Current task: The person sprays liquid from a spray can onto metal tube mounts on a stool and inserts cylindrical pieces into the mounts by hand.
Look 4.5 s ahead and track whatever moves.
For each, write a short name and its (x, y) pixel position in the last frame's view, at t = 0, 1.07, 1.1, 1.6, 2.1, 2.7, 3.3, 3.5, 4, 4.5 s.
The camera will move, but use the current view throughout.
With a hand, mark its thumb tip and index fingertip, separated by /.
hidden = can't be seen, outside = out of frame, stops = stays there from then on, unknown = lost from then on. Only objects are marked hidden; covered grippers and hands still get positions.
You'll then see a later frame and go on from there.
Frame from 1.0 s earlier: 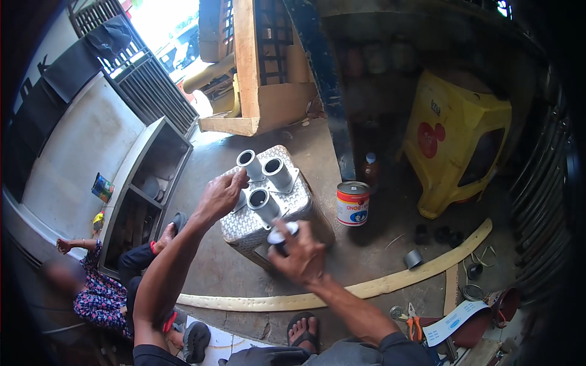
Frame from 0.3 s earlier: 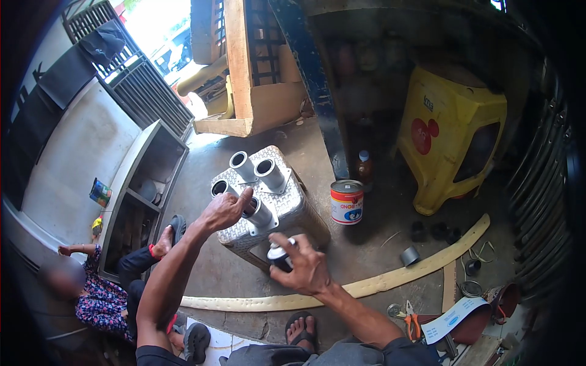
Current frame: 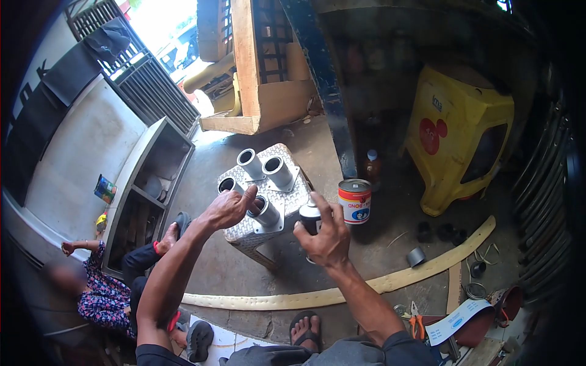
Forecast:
black and white spray can: (311, 229) (322, 251) (322, 251) (311, 251) (317, 236) (321, 247) (301, 259) (297, 263) (317, 244) (325, 257)
left hand: (254, 186)/(255, 211) (265, 185)/(254, 206) (266, 185)/(254, 207) (257, 179)/(257, 203) (260, 180)/(253, 208) (262, 185)/(254, 211) (259, 194)/(256, 207) (265, 203)/(261, 210) (277, 218)/(260, 203) (268, 230)/(261, 198)
right hand: (300, 223)/(313, 195) (310, 246)/(328, 212) (310, 246)/(327, 212) (298, 252)/(308, 216) (303, 231)/(322, 197) (308, 243)/(327, 209) (289, 263)/(297, 228) (288, 269)/(293, 234) (305, 243)/(318, 210) (312, 255)/(326, 222)

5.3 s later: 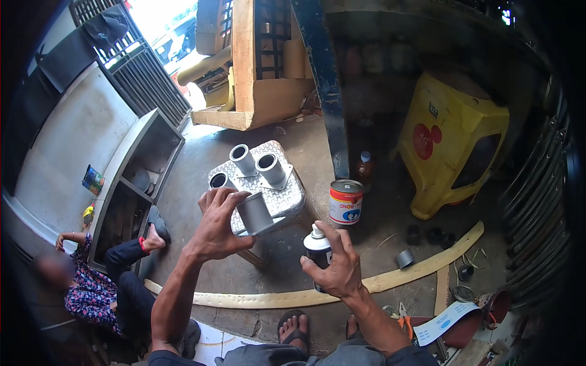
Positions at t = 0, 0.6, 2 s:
black and white spray can: (319, 258) (321, 272) hidden
silver metal tube mount with square plate: (256, 214) (255, 222) (263, 148)
left hand: (249, 241)/(244, 196) (250, 250)/(244, 207) (247, 138)/(244, 147)
right hand: (305, 259)/(320, 221) (310, 278)/(323, 243) unknown

